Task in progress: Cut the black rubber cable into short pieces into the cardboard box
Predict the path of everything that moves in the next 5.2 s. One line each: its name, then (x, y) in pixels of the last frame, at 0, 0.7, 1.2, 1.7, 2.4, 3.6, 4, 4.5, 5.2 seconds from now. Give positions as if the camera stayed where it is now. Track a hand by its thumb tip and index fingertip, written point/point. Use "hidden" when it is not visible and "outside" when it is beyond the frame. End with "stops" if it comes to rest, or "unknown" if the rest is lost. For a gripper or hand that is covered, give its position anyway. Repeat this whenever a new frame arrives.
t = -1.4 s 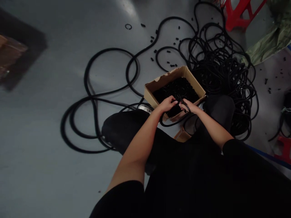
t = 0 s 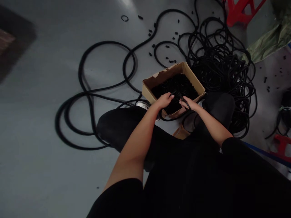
left hand: (173, 96)/(171, 99) (175, 98)/(174, 101) (175, 99)/(175, 99) (175, 99)/(175, 100) (174, 99)/(174, 101) (175, 99)/(177, 100) (176, 99)/(178, 99) (174, 98)/(176, 98) (176, 100)/(177, 101)

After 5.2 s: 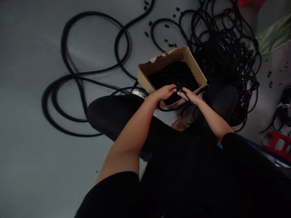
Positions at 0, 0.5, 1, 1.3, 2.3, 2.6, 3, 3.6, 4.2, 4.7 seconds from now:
left hand: (175, 90)/(177, 91) (174, 89)/(174, 91) (174, 87)/(172, 89) (176, 89)/(174, 91) (178, 90)/(177, 89) (172, 86)/(173, 86) (170, 91)/(171, 91) (176, 90)/(171, 93) (176, 89)/(171, 94) (174, 90)/(170, 86)

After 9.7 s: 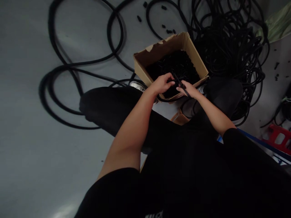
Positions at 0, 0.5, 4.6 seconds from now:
black scissors: (181, 84) (181, 85) (191, 100)
long black rubber cable: (161, 99) (160, 100) (130, 73)
left hand: (174, 84)/(174, 81) (173, 83)/(171, 80) (141, 64)/(130, 78)

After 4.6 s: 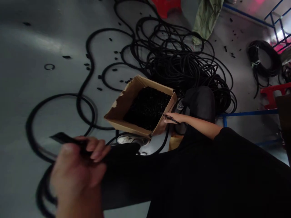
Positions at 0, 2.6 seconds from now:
black scissors: (170, 117) (113, 160)
long black rubber cable: (75, 143) (86, 115)
left hand: (78, 131)/(83, 145) (81, 89)/(121, 97)
right hand: (164, 122)/(166, 120) (103, 168)/(95, 169)

